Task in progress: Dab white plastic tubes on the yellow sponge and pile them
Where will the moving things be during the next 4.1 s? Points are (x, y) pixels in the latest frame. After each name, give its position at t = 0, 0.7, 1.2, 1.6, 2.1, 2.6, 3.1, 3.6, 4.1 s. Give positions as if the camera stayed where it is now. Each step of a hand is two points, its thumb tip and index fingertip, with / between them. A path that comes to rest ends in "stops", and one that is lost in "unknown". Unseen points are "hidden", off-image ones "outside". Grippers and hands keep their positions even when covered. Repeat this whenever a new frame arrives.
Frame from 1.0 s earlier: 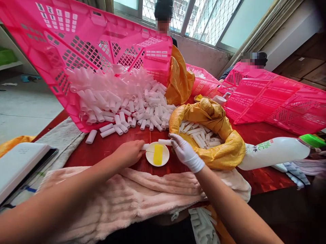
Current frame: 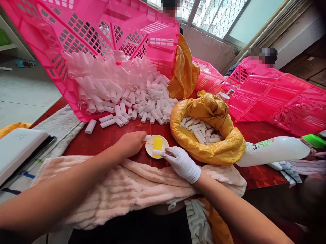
white plastic tube: (160, 152) (162, 143) (152, 159) (128, 168) hidden hidden hidden hidden hidden
translucent plastic sleeve: (147, 138) (153, 142) (148, 160) (124, 169) hidden hidden hidden hidden hidden
white plastic tube: hidden hidden hidden hidden hidden hidden (162, 138) (161, 147) (157, 153)
translucent plastic sleeve: (91, 126) (91, 126) (91, 126) (91, 126) (116, 134) (141, 141) (143, 138) stops
left hand: (143, 140)/(142, 141) (148, 144)/(146, 144) (148, 164)/(146, 162) (131, 179)/(133, 176) unknown
right hand: (164, 158)/(158, 156) (162, 133)/(158, 139) (154, 143)/(153, 154) (130, 152)/(136, 164) (225, 211)/(224, 210) (194, 126)/(199, 132) (166, 143)/(161, 139) (167, 152)/(161, 148) (163, 159)/(157, 158)

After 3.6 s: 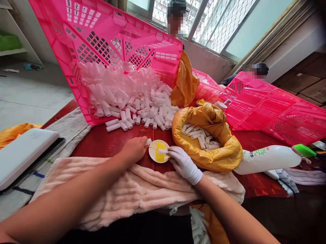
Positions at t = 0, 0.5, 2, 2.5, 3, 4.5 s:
white plastic tube: hidden hidden hidden hidden (164, 142) (170, 152)
translucent plastic sleeve: hidden hidden hidden (131, 136) hidden (161, 155)
left hand: (146, 145)/(145, 144) (147, 145)/(146, 143) (116, 129)/(120, 129) (130, 139)/(131, 137) unknown
right hand: (170, 157)/(164, 152) (167, 163)/(161, 162) unknown

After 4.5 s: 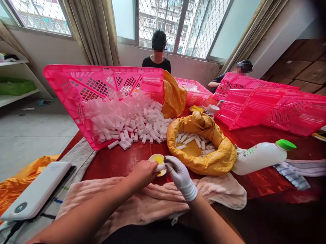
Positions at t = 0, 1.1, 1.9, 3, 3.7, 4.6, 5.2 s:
white plastic tube: hidden hidden (161, 155) (159, 172) (159, 164) hidden hidden
translucent plastic sleeve: hidden hidden (146, 160) (147, 159) (156, 168) hidden hidden
left hand: (159, 171)/(156, 171) (123, 148)/(124, 148) (147, 163)/(148, 159) (148, 161)/(147, 156) (155, 171)/(153, 171) (118, 143)/(123, 145) (143, 162)/(144, 160)

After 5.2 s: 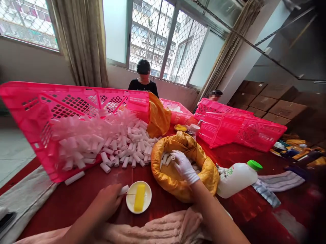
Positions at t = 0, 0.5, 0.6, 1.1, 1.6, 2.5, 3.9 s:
white plastic tube: (173, 157) (147, 185) (144, 191) (143, 186) (141, 200) (145, 195) (170, 209)
translucent plastic sleeve: (123, 190) (124, 189) (121, 192) (126, 187) (126, 187) (131, 190) (157, 211)
left hand: (120, 196)/(122, 192) (120, 193)/(125, 189) (122, 193)/(124, 189) (123, 193)/(124, 190) (124, 192)/(124, 189) (126, 195)/(131, 188) (157, 213)/(160, 214)
right hand: (171, 163)/(169, 159) (150, 192)/(145, 180) (151, 195)/(146, 183) (149, 191)/(143, 186) (148, 203)/(138, 201) (149, 200)/(145, 190) (182, 175)/(179, 179)

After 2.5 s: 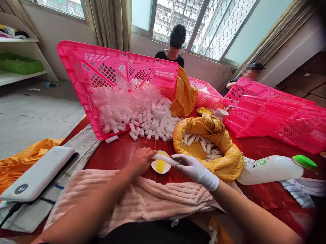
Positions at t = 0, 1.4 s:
white plastic tube: (171, 161) (199, 176)
translucent plastic sleeve: (157, 156) (179, 176)
left hand: (153, 158)/(157, 154) (179, 178)/(181, 179)
right hand: (175, 166)/(171, 158) (217, 151)/(210, 154)

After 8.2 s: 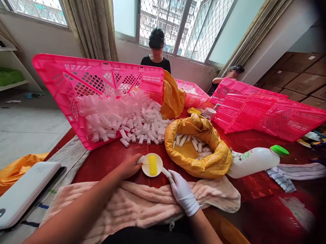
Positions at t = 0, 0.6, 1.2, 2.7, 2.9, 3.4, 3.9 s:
yellow sponge: (153, 165) (156, 160) (152, 165) stops
white plastic tube: (167, 173) (163, 165) (156, 150) (154, 155) (154, 157) (156, 158) (154, 161)
translucent plastic sleeve: (141, 160) (143, 159) (145, 159) (141, 156) (141, 158) (143, 157) (148, 163)
left hand: (141, 164)/(144, 160) (142, 162)/(146, 157) (141, 162)/(146, 159) (139, 162)/(142, 157) (138, 161)/(142, 155) (140, 160)/(143, 153) (146, 166)/(146, 163)
right hand: (168, 176)/(166, 170) (166, 168)/(163, 163) (161, 153)/(156, 149) (160, 159)/(156, 155) (160, 160)/(156, 157) (161, 156)/(161, 152) (155, 155)/(153, 158)

